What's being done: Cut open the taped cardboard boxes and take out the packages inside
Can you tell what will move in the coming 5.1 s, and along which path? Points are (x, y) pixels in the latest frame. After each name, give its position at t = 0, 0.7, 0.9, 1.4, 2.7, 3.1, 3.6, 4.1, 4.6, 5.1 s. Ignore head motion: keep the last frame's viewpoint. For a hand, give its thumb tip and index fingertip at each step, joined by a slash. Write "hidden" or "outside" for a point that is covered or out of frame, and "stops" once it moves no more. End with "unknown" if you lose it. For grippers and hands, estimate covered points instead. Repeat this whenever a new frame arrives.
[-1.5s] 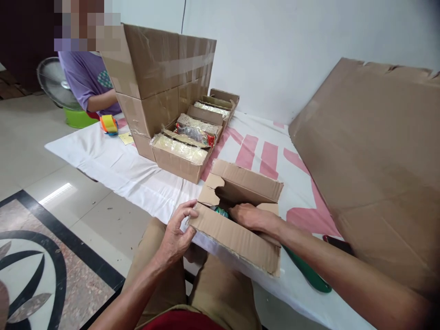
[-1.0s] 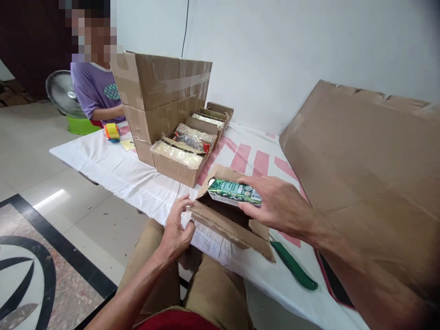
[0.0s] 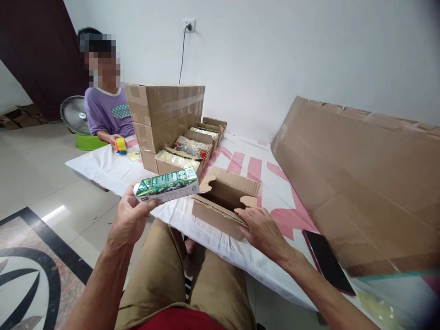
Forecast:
green and white drink carton: (167, 185) (179, 215) (201, 231) (212, 214) (227, 135) (212, 121) (168, 188) (172, 183) stops
small cardboard box with yellow tape: (225, 202) (223, 200) (231, 184) (231, 184) (231, 184) (231, 184) (231, 184) (231, 184) (231, 184) (237, 187)
left hand: (158, 197)/(149, 182) (169, 226)/(164, 207) (189, 240)/(185, 223) (203, 217)/(199, 207) (205, 142)/(194, 115) (187, 127)/(179, 105) (162, 194)/(161, 185) (164, 189)/(161, 179) (181, 200)/(184, 188) (221, 186)/(211, 175)
right hand: (243, 221)/(235, 212) (244, 215)/(234, 211) (242, 229)/(241, 205) (233, 219)/(242, 203) (242, 156)/(255, 128) (226, 138)/(237, 111) (178, 197)/(180, 187) (181, 192)/(181, 191) (224, 231)/(221, 231) (244, 205)/(258, 192)

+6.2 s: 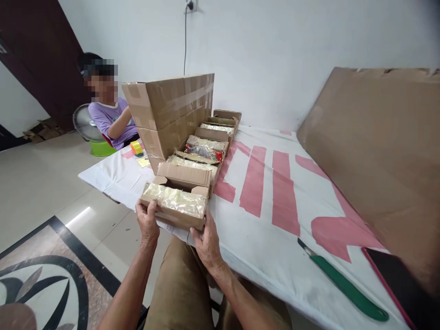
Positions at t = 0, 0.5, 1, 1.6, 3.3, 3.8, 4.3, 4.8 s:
small cardboard box with yellow tape: (176, 197) (178, 197) (184, 191) (191, 180) (189, 181) (187, 182) stops
green utility knife: (344, 282) (344, 282) (344, 282) (344, 282) (344, 282) (344, 282) (344, 282) (346, 291)
left hand: (151, 199)/(149, 198) (175, 220)/(152, 206) (181, 207)/(162, 194) unknown
right hand: (194, 228)/(205, 209) (193, 234)/(206, 211) (199, 221)/(205, 202) (205, 209)/(210, 192) unknown

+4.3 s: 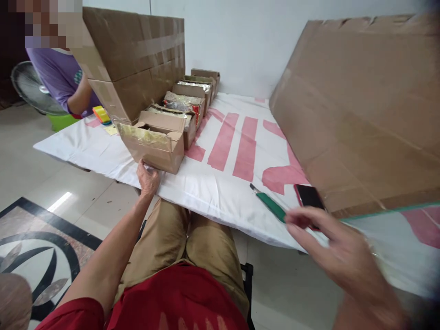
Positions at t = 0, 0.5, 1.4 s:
green utility knife: (274, 206) (276, 208) (289, 198)
right hand: (284, 215)/(283, 209) (281, 212)/(277, 204) (216, 222)/(214, 211)

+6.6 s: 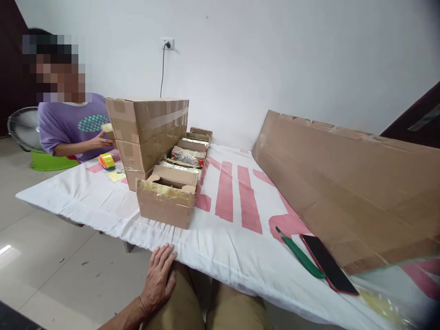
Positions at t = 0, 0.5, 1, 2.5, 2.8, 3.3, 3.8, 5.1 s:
green utility knife: (300, 255) (300, 255) (300, 255) (300, 255) (300, 255) (300, 255) (300, 255) (281, 217)
small cardboard box with yellow tape: hidden (101, 186) (101, 186) (208, 259) (252, 235) (244, 230) (243, 223) (247, 218)
left hand: (169, 269)/(177, 255) (161, 277)/(173, 256) (88, 215)/(72, 205) (171, 279)/(168, 259) (222, 240)/(214, 230) (215, 248)/(203, 228) (218, 243)/(208, 223) (230, 233)/(211, 194)

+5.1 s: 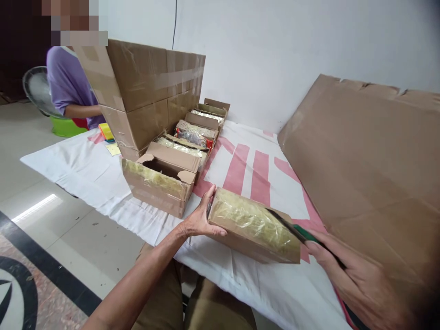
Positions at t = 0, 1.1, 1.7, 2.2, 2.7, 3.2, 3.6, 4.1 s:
green utility knife: (306, 235) (250, 209) (298, 240) (343, 269) (325, 301) stops
small cardboard box with yellow tape: (253, 226) (246, 226) (253, 227) (256, 232) (264, 241) (258, 250) (254, 245) (252, 243)
left hand: (227, 238)/(213, 183) (225, 235)/(215, 185) (227, 236)/(217, 188) (229, 237)/(216, 189) (222, 230)/(219, 228) (217, 247)/(211, 248) (218, 250)/(211, 250) (213, 246)/(211, 248)
right hand: (312, 243)/(298, 230) (252, 213)/(250, 215) unknown

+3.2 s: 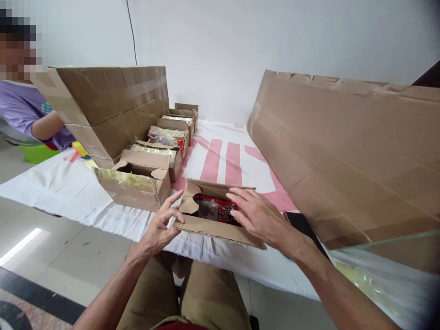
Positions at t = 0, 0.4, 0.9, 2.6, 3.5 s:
small cardboard box with yellow tape: (217, 215) (220, 215) (219, 213) (226, 172) (226, 172)
red snack packet: (215, 209) (215, 209) (211, 205) (229, 195) (143, 185)
left hand: (185, 221)/(182, 224) (186, 223)/(184, 227) (186, 224)/(184, 225) (188, 199)/(184, 180) (80, 208)/(69, 182)
right hand: (232, 207)/(224, 197) (221, 198)/(218, 198) (216, 199)/(214, 202) (283, 196)/(256, 189) (154, 216)/(160, 194)

